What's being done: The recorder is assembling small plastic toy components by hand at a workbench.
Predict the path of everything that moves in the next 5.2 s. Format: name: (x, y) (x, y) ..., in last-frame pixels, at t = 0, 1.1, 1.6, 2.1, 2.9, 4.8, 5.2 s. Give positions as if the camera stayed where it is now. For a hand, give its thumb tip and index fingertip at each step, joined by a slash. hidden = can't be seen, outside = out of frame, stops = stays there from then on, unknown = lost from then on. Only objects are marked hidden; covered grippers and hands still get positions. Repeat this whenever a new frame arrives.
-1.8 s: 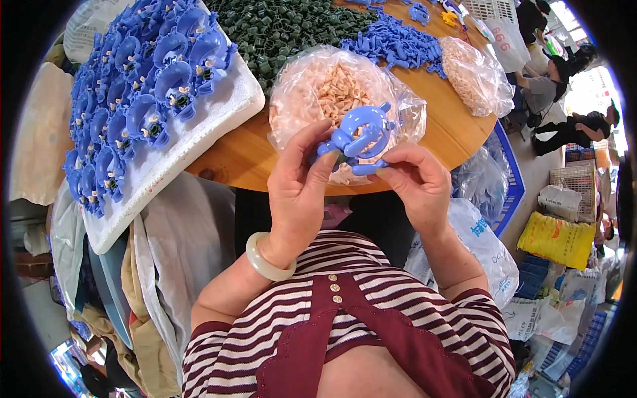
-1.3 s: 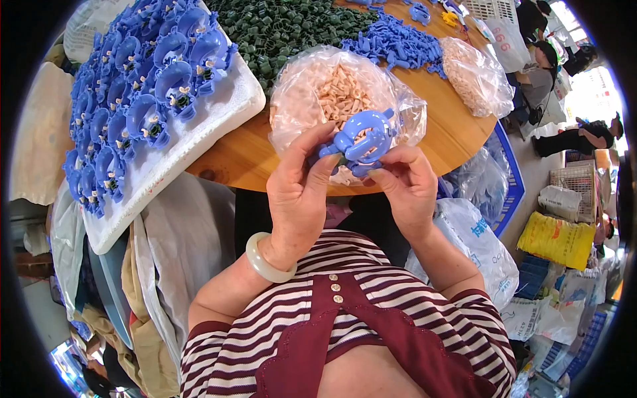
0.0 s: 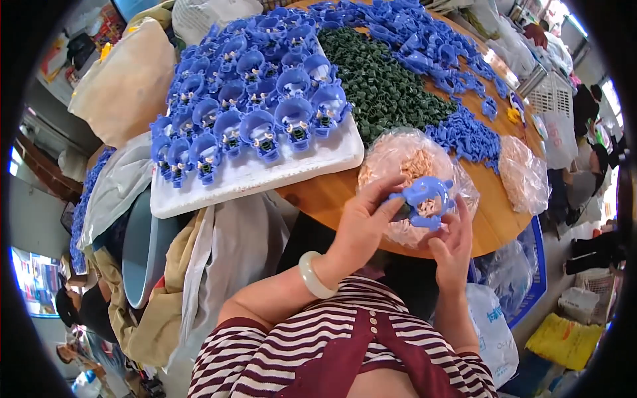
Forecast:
blue bear-shaped toy shell: (424, 202) (159, 179) (166, 185) stops
blue bear-shaped toy shell: hidden hidden hidden hidden hidden (387, 158) (396, 173)
small dark green plastic insert: hidden hidden hidden hidden hidden (440, 137) (414, 179)
left hand: (399, 202)/(403, 179) (155, 199)/(153, 177) (160, 214)/(164, 190) (165, 214)/(165, 187) (291, 194)/(301, 180) (365, 143)/(387, 134) (376, 158)/(393, 147)
right hand: (429, 240)/(457, 197) (450, 223)/(449, 213) (447, 224)/(446, 215) (472, 206)/(469, 197) (429, 70)/(424, 60) (448, 141)/(442, 132) (422, 188)/(425, 180)

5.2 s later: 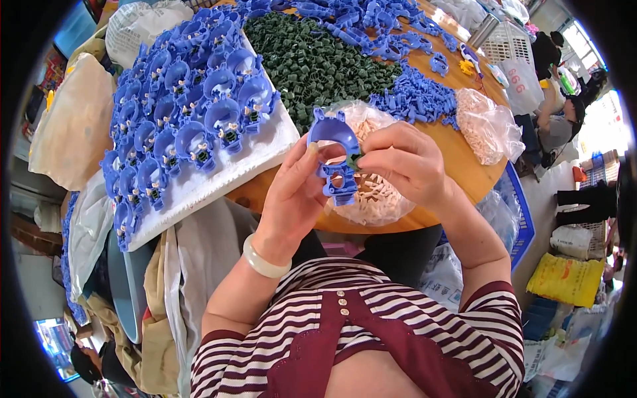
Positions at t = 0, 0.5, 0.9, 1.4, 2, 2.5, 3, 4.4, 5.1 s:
blue bear-shaped toy shell: (335, 157) (335, 164) (334, 162) (338, 167) (339, 187) (336, 185) (328, 181) (354, 194) (351, 197)
small dark green plastic insert: (355, 160) (343, 179) (342, 189) (342, 195) (336, 209) (333, 206) (327, 201) (354, 220) (356, 219)
left hand: (308, 147)/(328, 130) (310, 160)/(330, 133) (315, 173)/(321, 128) (315, 177)/(326, 135) (313, 178)/(337, 156) (311, 176)/(334, 159) (302, 172)/(323, 155) (332, 194)/(346, 161) (338, 212)/(341, 161)
right hand: (367, 168)/(367, 160) (363, 190)/(357, 184) (360, 202)/(352, 191) (359, 208)/(352, 196) (415, 131)/(412, 120) (404, 119)/(400, 111) (371, 169)/(368, 163) (367, 215)/(362, 204) (360, 220)/(362, 211)

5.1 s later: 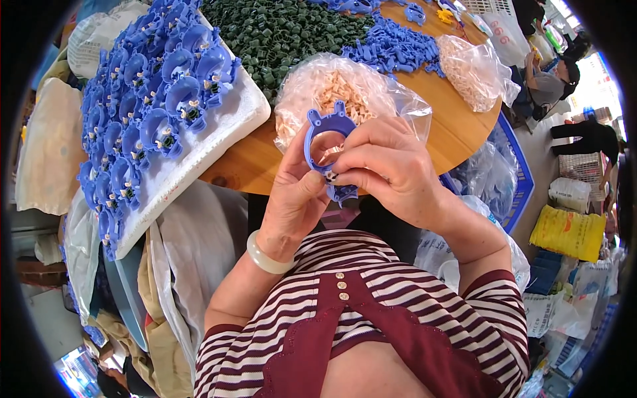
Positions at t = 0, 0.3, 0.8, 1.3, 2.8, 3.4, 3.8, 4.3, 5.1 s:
blue bear-shaped toy shell: (331, 155) (331, 156) (337, 154) (345, 158) (346, 161) (344, 161) (348, 162) (369, 159) (366, 157)
small dark green plastic insert: (340, 180) (341, 179) (343, 179) (349, 182) (348, 185) (347, 185) (351, 185) (369, 183) (368, 182)
small peach plastic peg: (330, 175) (329, 180) (332, 173) (338, 177) (336, 179) (337, 176) (341, 177) (360, 175) (358, 175)
small peach plastic peg: hidden hidden hidden hidden hidden hidden hidden (405, 156) (392, 165)
left hand: (317, 173)/(315, 118) (321, 178)/(316, 119) (317, 168)/(331, 121) (322, 167)/(338, 133) (322, 167)/(336, 136) (320, 163)/(338, 132) (325, 164)/(344, 132) (348, 159)/(361, 122) (346, 160)/(355, 121)
right hand: (344, 179)/(345, 169) (343, 183)/(342, 172) (451, 72)/(447, 59) (482, 81)/(480, 79) (465, 65)/(471, 70) (471, 71)/(473, 71) (496, 87)/(495, 82) (418, 164)/(421, 156) (405, 174)/(409, 166)

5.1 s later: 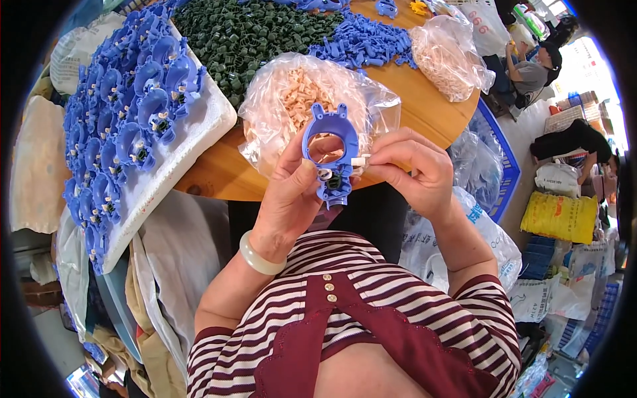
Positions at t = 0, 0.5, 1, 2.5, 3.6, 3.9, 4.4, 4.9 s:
blue bear-shaped toy shell: (331, 155) (333, 157) (322, 152) (311, 181) (339, 159) (336, 159) (340, 160) (339, 166)
small dark green plastic insert: (334, 181) (336, 183) (328, 179) (318, 210) (341, 184) (338, 185) (341, 187) (339, 192)
small peach plastic peg: (324, 174) (326, 176) (316, 171) (303, 203) (332, 176) (330, 177) (334, 178) (332, 182)
left hand: (308, 160)/(320, 120) (309, 161)/(323, 123) (299, 157)/(315, 119) (266, 198)/(297, 147) (318, 161)/(329, 122) (316, 161)/(328, 122) (319, 163)/(333, 125) (315, 164)/(334, 130)
right hand: (373, 170)/(376, 161) (375, 169)/(373, 156) (401, 143)/(396, 135) (484, 38)/(482, 32) (370, 181)/(372, 171) (371, 174)/(369, 168) (378, 166)/(373, 161) (373, 174)/(363, 168)

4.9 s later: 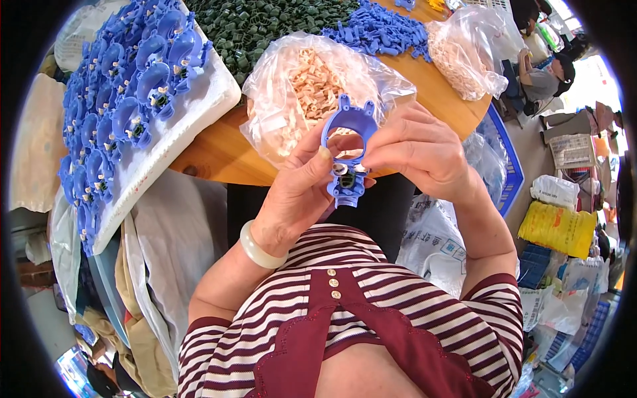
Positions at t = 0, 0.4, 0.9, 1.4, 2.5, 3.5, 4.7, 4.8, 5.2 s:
blue bear-shaped toy shell: (348, 153) (349, 162) (350, 167) (350, 166) (348, 161) (348, 160) (378, 137) (380, 138) (372, 158)
left hand: (322, 148)/(344, 115) (327, 156)/(352, 124) (327, 158)/(358, 131) (326, 155)/(360, 131) (326, 158)/(345, 121) (323, 157)/(350, 127) (361, 212)/(389, 175) (360, 212)/(389, 175) (369, 191)/(372, 157)
right hand: (384, 165)/(374, 158) (389, 179)/(377, 172) (390, 187)/(380, 180) (386, 182)/(379, 179) (377, 174)/(374, 165) (382, 175)/(373, 164) (386, 126)/(385, 121) (386, 127)/(385, 122) (389, 136)/(381, 128)

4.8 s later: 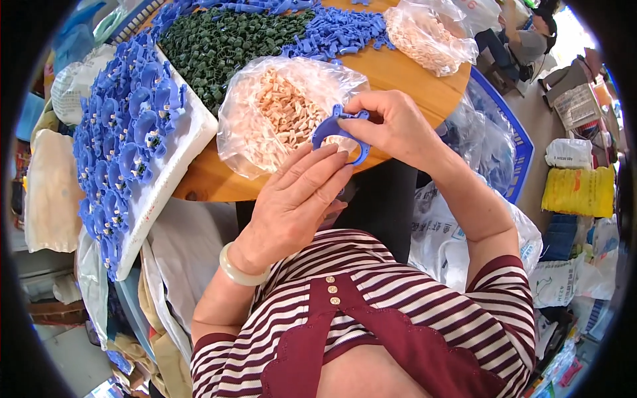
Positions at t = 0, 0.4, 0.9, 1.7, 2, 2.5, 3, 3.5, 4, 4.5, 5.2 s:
blue bear-shaped toy shell: (339, 134) (338, 154) (333, 153) (326, 148) (323, 148) (326, 146) (329, 150) (330, 152) (331, 153) (332, 153) (327, 149)
small dark green plastic insert: hidden hidden (317, 163) (305, 158) (303, 159) (305, 156) (309, 159) (318, 167) hidden hidden hidden
small blue plastic toy arm: hidden hidden hidden hidden (353, 58) (390, 100) (368, 125) (331, 167) (330, 169) (332, 168) (336, 155)
left hand: (336, 208)/(348, 166) (336, 185)/(333, 153) (293, 152)/(309, 131) (294, 150)/(308, 135) (289, 149)/(305, 136) (291, 147)/(304, 133) (295, 151)/(308, 135) (306, 159)/(314, 139) (311, 168)/(315, 143) (315, 172)/(318, 147) (306, 170)/(307, 142)
right hand: (346, 122)/(347, 118) (352, 130)/(347, 125) (351, 145)/(350, 131) (365, 50)/(364, 48) (359, 60)/(359, 54) (395, 107)/(391, 91) (399, 101)/(398, 89) (352, 170)/(345, 162) (351, 170)/(342, 164) (349, 165)/(343, 159) (332, 168)/(331, 121)

